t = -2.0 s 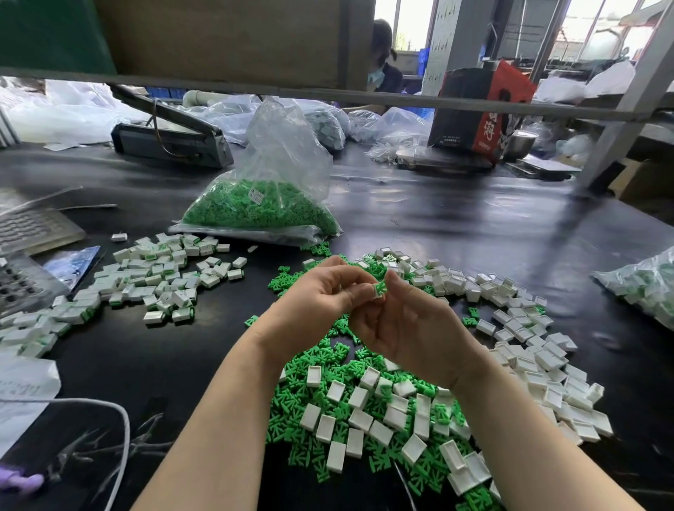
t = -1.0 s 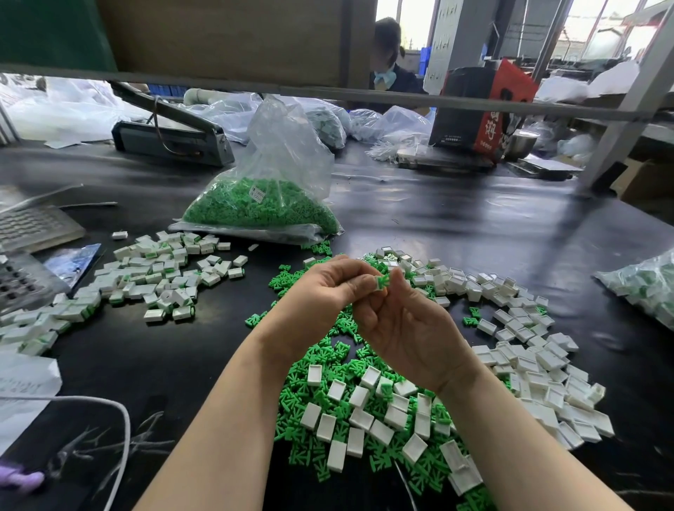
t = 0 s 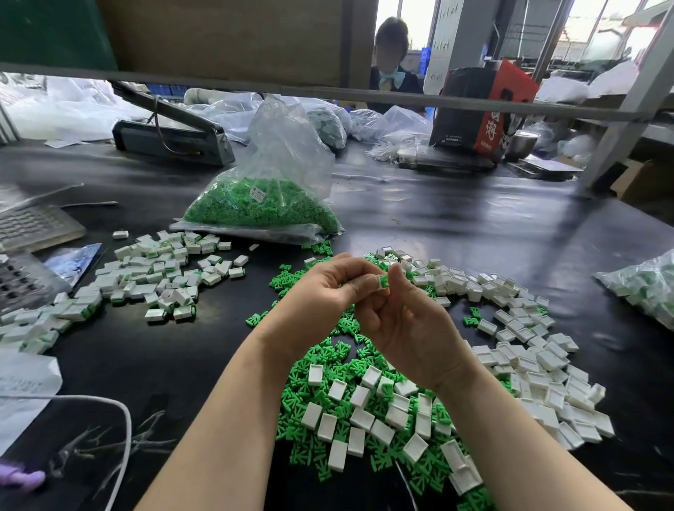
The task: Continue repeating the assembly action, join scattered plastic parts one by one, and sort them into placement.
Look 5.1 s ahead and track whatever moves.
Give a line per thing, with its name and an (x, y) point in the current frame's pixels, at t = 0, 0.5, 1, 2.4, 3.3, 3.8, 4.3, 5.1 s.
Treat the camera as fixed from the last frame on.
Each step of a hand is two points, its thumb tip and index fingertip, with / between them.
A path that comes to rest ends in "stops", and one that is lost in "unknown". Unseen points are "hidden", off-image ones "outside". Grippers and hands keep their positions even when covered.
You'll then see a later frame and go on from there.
left hand: (377, 281)/(388, 284) (372, 283)/(382, 287) (369, 285)/(376, 293) (371, 289)/(374, 299) (384, 283)/(386, 294) (371, 296)/(376, 305) (371, 299)/(382, 304) (371, 289)/(382, 296)
right hand: (389, 266)/(358, 289) (386, 269)/(352, 291) (376, 268)/(353, 304) (374, 287)/(378, 313) (394, 259)/(364, 293) (372, 280)/(344, 295) (374, 282)/(345, 291) (379, 268)/(349, 310)

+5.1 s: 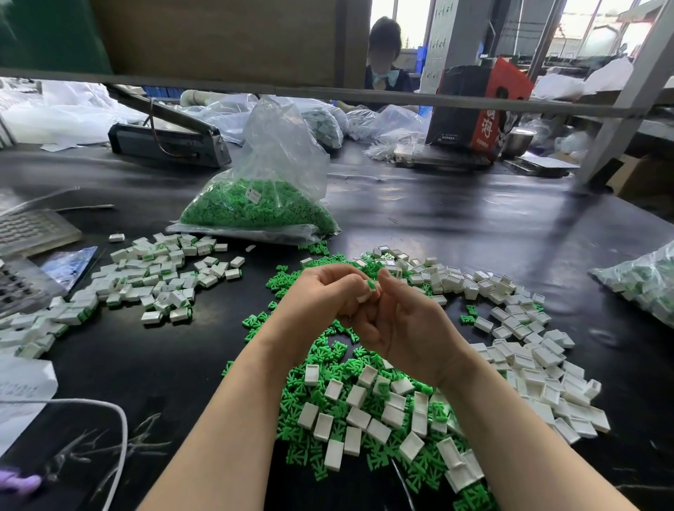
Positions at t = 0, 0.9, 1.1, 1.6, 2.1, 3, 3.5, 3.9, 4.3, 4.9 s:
white plastic housing: hidden hidden hidden hidden hidden (351, 279) (356, 276) (350, 276) (357, 275) (365, 279)
left hand: (366, 289)/(377, 296) (362, 290)/(366, 289) (363, 288)/(370, 289) (238, 277)/(247, 278) (219, 270)/(246, 261) (359, 285)/(357, 274) (371, 284)/(358, 280) (369, 289)/(354, 271) (363, 284)/(359, 270) (372, 285)/(362, 278)
right hand: (374, 268)/(344, 310) (364, 292)/(364, 293) (369, 289)/(367, 295) (401, 294)/(401, 299) (398, 306)/(387, 288) (356, 327)/(346, 305) (349, 340)/(347, 331) (357, 337)/(354, 328) (372, 288)/(372, 279) (378, 274)/(384, 267)

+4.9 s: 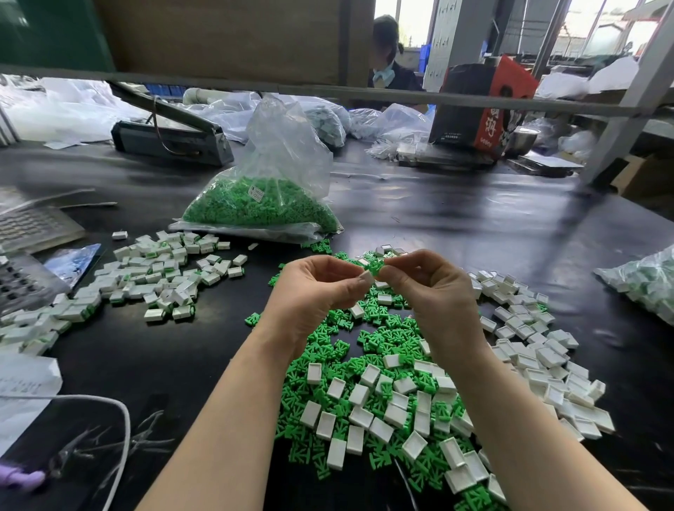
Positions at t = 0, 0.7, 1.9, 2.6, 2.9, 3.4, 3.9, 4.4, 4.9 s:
white plastic housing: (368, 277) (367, 283) (365, 309) (363, 300) (375, 291) (376, 285) (374, 287) (376, 290) hidden
green plastic clip: (376, 272) (374, 281) hidden (367, 298) (378, 289) (378, 282) (377, 285) (377, 286) hidden
left hand: (375, 283)/(365, 277) (368, 285)/(363, 279) (364, 306)/(363, 319) (361, 300)/(365, 297) (370, 291)/(372, 285) (373, 284)/(382, 278) (370, 290)/(377, 285) (373, 292)/(379, 287) (368, 297)/(367, 301)
right hand: (381, 273)/(387, 265) (376, 284)/(373, 295) (365, 308)/(379, 330) (364, 298)/(371, 324) (387, 259)/(350, 312) (382, 260)/(360, 290) (379, 262)/(352, 300) (379, 263)/(352, 300) (368, 274)/(335, 289)

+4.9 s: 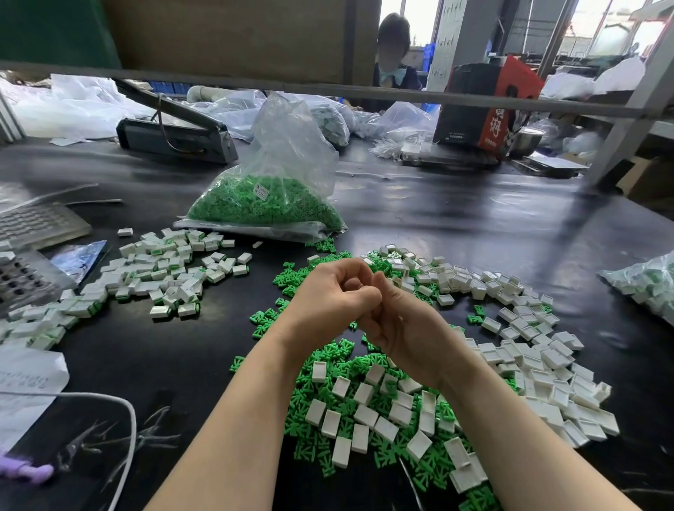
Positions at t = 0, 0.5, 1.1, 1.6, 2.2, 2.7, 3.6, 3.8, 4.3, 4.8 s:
left hand: (373, 296)/(373, 300) (375, 296)/(370, 300) (377, 293)/(373, 296) (378, 287)/(376, 292) (382, 282)/(385, 290) (382, 278)/(382, 282) (379, 289)/(376, 296) (382, 288)/(376, 295) (377, 280)/(377, 278) (374, 283)/(373, 276)
right hand: (374, 274)/(341, 288) (373, 273)/(341, 283) (375, 275)/(341, 288) (376, 272)/(340, 280) (388, 263)/(356, 302) (399, 254)/(364, 302) (373, 277)/(347, 287) (372, 278)/(342, 280) (393, 256)/(356, 292) (384, 268)/(381, 288)

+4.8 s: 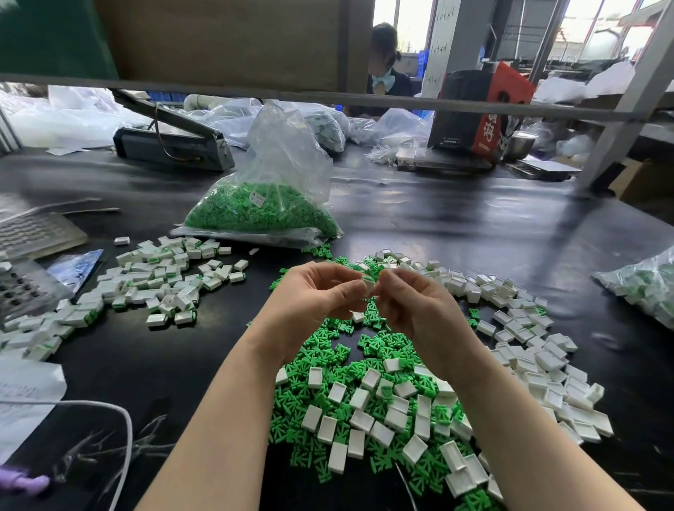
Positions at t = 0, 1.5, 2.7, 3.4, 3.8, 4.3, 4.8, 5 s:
white plastic housing: hidden hidden (366, 285) (344, 280) (346, 279) (359, 277) (372, 280) (373, 280)
green plastic clip: hidden hidden hidden hidden (380, 294) (381, 278) stops
left hand: (368, 288)/(368, 282) (215, 282)/(227, 272) (371, 299)/(373, 293) (352, 288)/(349, 275) (354, 281)/(345, 274) (365, 275)/(358, 272) (374, 283)/(367, 282) (372, 285)/(368, 283)
right hand: (378, 274)/(375, 294) (466, 305)/(471, 290) (365, 303)/(367, 271) (364, 328)/(365, 324) (379, 289)/(379, 283) (388, 274)/(384, 271) (392, 269)/(388, 268) (392, 269)/(388, 270)

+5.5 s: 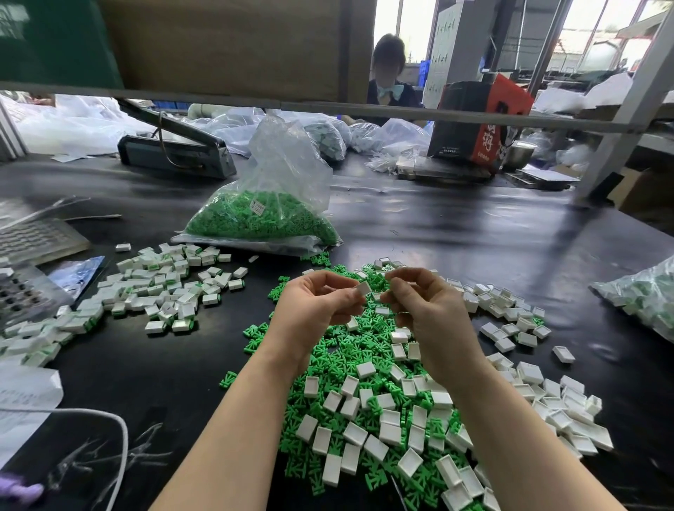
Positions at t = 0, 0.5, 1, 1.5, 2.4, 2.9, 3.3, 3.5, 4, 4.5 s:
white plastic housing: (363, 289) (364, 290) (363, 292) (366, 314) (366, 324) (365, 327) (365, 328) (364, 330) (366, 312) (380, 292)
green plastic clip: (385, 283) (376, 286) (372, 292) hidden hidden hidden hidden hidden hidden (383, 289)
left hand: (368, 291)/(361, 289) (361, 292)/(357, 290) (359, 294)/(358, 291) (363, 312)/(362, 327) (364, 326)/(356, 334) (363, 329)/(358, 336) (362, 330)/(355, 338) (362, 333)/(358, 342) (365, 314)/(372, 313) (377, 292)/(384, 286)
right hand: (392, 283)/(386, 279) (380, 287)/(379, 280) (375, 293)/(373, 298) (371, 311)/(380, 335) (367, 327)/(383, 348) (367, 331)/(381, 350) (366, 332)/(380, 351) (364, 336)/(378, 355) (364, 315)/(372, 340) (390, 271)/(357, 301)

